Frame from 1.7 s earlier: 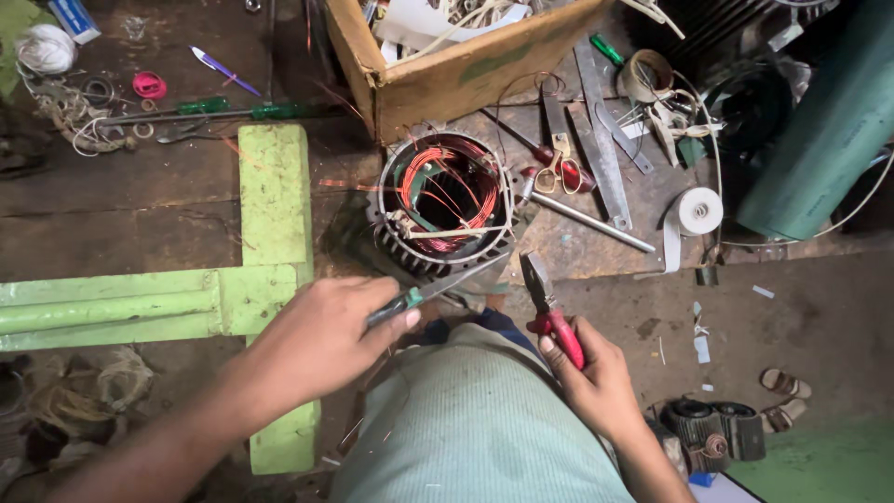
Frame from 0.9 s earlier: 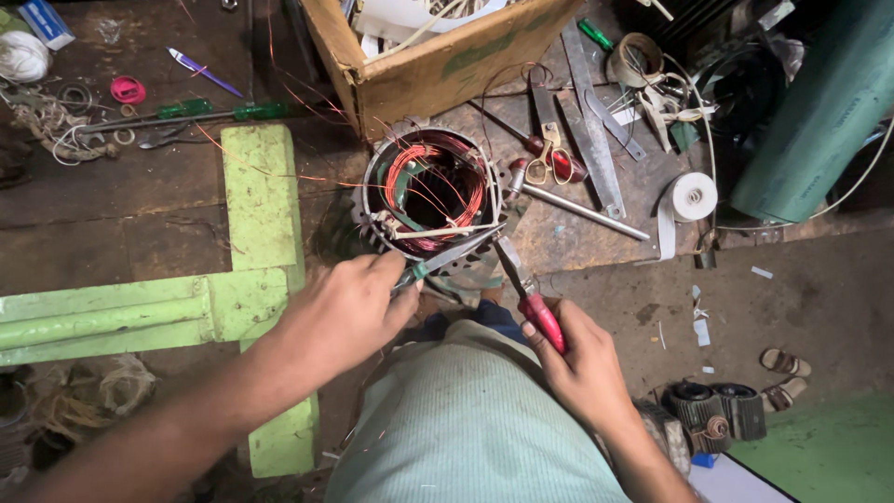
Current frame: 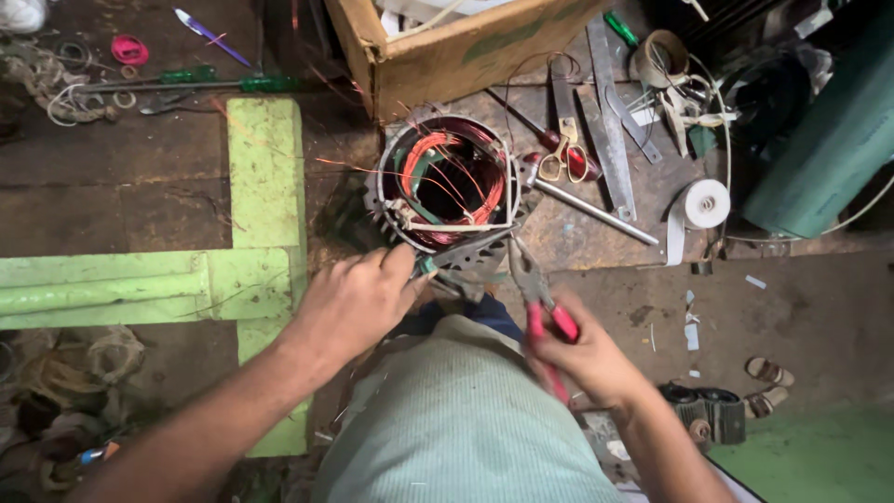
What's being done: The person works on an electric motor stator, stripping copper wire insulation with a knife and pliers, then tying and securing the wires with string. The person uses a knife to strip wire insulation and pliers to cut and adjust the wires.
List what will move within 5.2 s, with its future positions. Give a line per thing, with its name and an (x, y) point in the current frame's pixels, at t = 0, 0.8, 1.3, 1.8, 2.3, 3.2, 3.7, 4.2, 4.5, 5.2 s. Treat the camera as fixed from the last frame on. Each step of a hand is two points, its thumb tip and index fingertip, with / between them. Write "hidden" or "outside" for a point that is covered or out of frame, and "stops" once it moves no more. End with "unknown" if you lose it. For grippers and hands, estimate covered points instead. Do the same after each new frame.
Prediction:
red-handled pliers: (541, 303) (538, 290) (547, 304) (543, 304) (637, 232) (638, 158) stops
teal-handled needle-nose pliers: (439, 260) (440, 258) (440, 260) (442, 262) (527, 272) (553, 254) stops
left hand: (424, 279)/(397, 270) (421, 278)/(398, 267) (421, 281)/(400, 268) (423, 282)/(399, 276) (529, 284)/(514, 267) (490, 202)/(460, 181) (471, 234)/(460, 211) (496, 268)/(491, 237) (483, 266)/(492, 239) (512, 239)/(488, 235)
right hand: (528, 340)/(532, 322) (533, 313)/(553, 310) (536, 325)/(554, 322) (554, 316)/(537, 325) (625, 261)/(646, 240) (467, 84)/(422, 89) (542, 142)/(493, 121) (524, 246)/(506, 221) (525, 235)/(513, 221) (513, 232)/(499, 211)

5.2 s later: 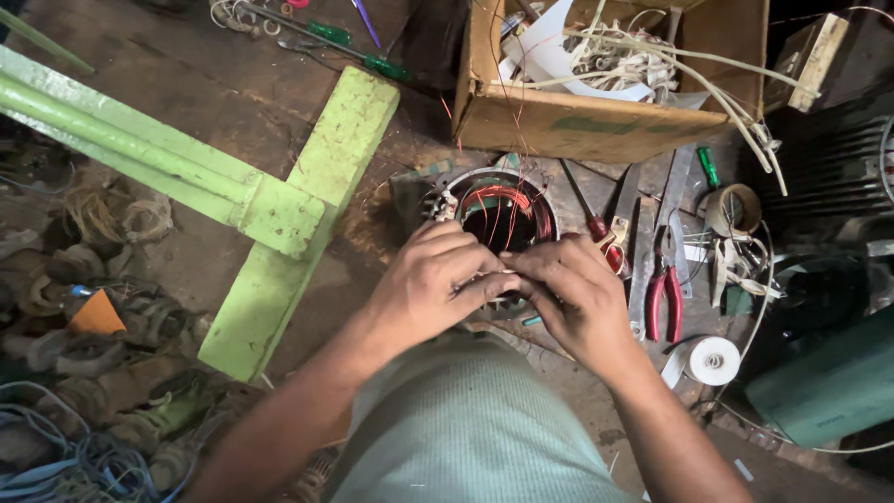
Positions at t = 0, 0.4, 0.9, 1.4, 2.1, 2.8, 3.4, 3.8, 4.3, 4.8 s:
left hand: (513, 291)/(495, 277) (496, 299)/(489, 284) (503, 292)/(492, 287) (500, 285)/(487, 284) (480, 288)/(478, 277) (469, 285)/(476, 275) (488, 283)/(499, 268) (484, 288)/(497, 269) (489, 284)/(497, 272) (494, 294)/(507, 275)
right hand: (519, 288)/(515, 263) (512, 294)/(500, 265) (534, 291)/(530, 287) (521, 287)/(518, 272) (510, 294)/(504, 280) (533, 295)/(529, 282) (537, 295)/(537, 285) (538, 295)/(537, 285) (535, 298)/(536, 288) (535, 293)/(541, 281)

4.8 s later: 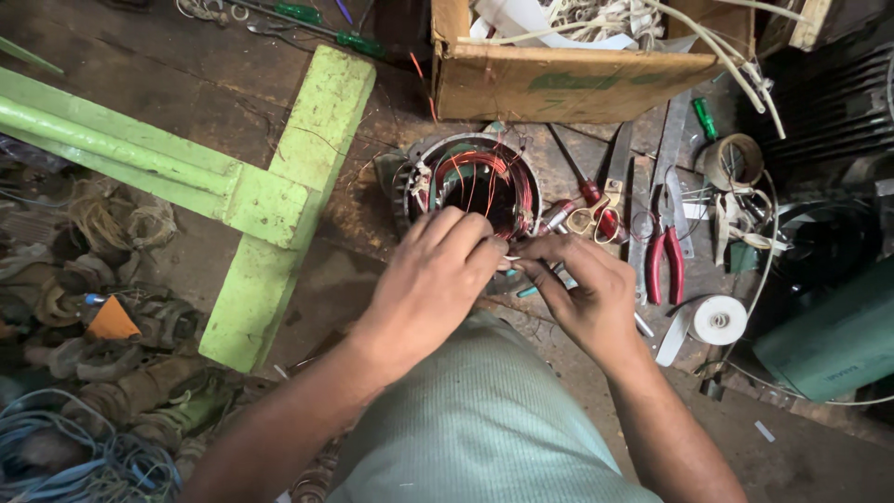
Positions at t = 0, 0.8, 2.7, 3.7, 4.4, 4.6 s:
left hand: (483, 267)/(495, 247) (460, 258)/(470, 236) unknown
right hand: (526, 263)/(531, 251) (506, 250)/(506, 234) (464, 497)/(449, 479) (556, 258)/(560, 260) (551, 242)/(562, 241) (547, 237)/(559, 230)

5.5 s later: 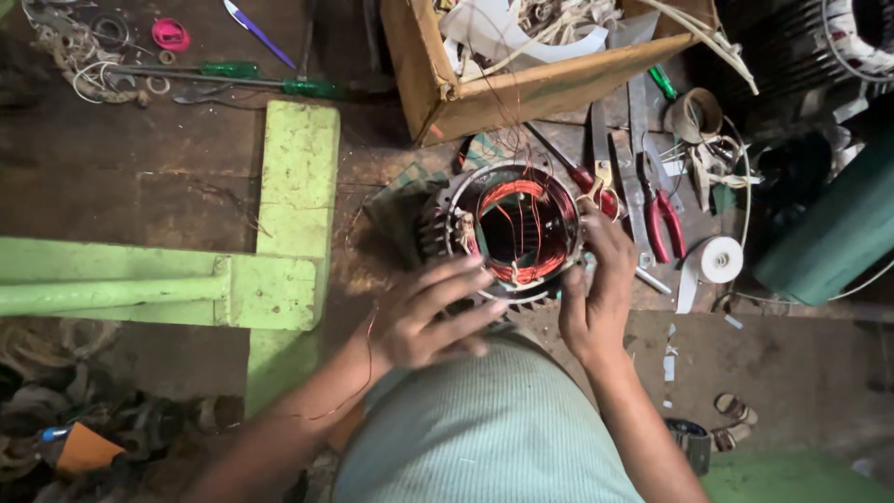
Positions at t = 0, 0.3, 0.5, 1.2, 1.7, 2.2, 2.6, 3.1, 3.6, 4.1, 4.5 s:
left hand: (476, 344)/(478, 308) (409, 273)/(395, 245) (402, 210)/(419, 164) (448, 297)/(417, 252) (497, 309)/(448, 286) (470, 301)/(461, 283) (459, 192)/(444, 182) (511, 407)/(485, 391) (529, 256)/(539, 231) (504, 238)/(507, 229) (522, 260)/(506, 243)
right hand: (575, 265)/(599, 222) (605, 289)/(611, 227) (578, 292)/(583, 214) (567, 141)/(503, 145) (525, 163)/(508, 121) (660, 51)/(599, 79) (585, 246)/(571, 232) (500, 260)/(493, 244) (600, 267)/(579, 269) outside (581, 199)/(581, 180)

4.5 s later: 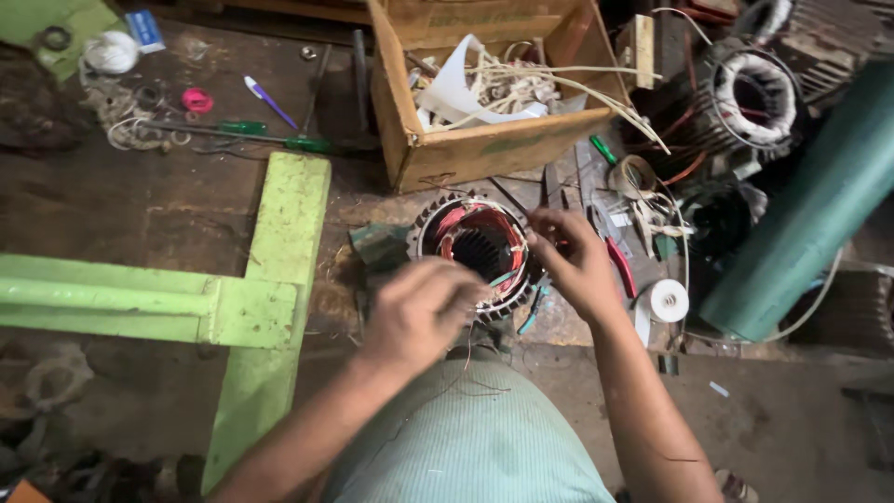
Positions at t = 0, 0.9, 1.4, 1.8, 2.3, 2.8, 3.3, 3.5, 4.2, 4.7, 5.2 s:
left hand: (480, 282)/(466, 266) (595, 211)/(578, 174) (511, 344)/(470, 322) (387, 356)/(380, 351) (359, 286)/(333, 258) (450, 287)/(480, 272) (505, 312)/(498, 300) (499, 313)/(492, 298) (385, 339)/(375, 322) (384, 329)/(381, 322) (399, 315)/(398, 306)
right hand: (539, 242)/(539, 227) (621, 105)/(592, 116) (516, 356)/(497, 333) (527, 328)/(522, 312) (533, 307)/(496, 276) (547, 314)/(544, 296) (509, 322)/(516, 314) (501, 322)/(506, 315) (636, 278)/(635, 267) (606, 206)/(599, 197) (633, 184)/(628, 173)

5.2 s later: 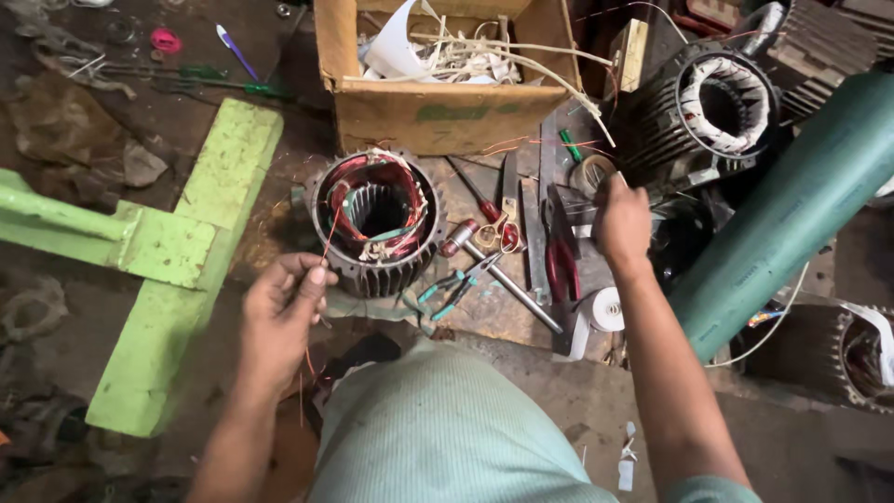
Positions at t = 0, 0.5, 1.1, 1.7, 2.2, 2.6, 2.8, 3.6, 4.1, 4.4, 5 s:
brass-handled scissors: (506, 211) (506, 211) (506, 211) (506, 211) (506, 211) (506, 211) (506, 211) (546, 286) (526, 311) (540, 255) (538, 231)
thin white insulation sleeve: hidden hidden hidden (621, 260) (397, 277) (408, 331) (449, 345) (560, 207) (512, 254) hidden hidden
left hand: (321, 274)/(324, 266) (323, 294)/(325, 289) (341, 290)/(344, 285) (357, 293)/(360, 285) (375, 300)/(386, 280) (369, 340)/(392, 315) (394, 346)/(401, 325) (514, 245)/(507, 244) (512, 255)/(503, 243) (556, 295)/(556, 283) (346, 239)/(365, 204)
right hand: (600, 186)/(597, 174) (574, 223)/(582, 209) (694, 204)/(697, 190) (625, 289)/(626, 277) (415, 287)/(413, 261) (413, 347)/(430, 331) (507, 283)/(504, 288) (520, 304)/(520, 312) (528, 334)/(527, 354) (531, 303)/(533, 290) (580, 317)/(560, 323)

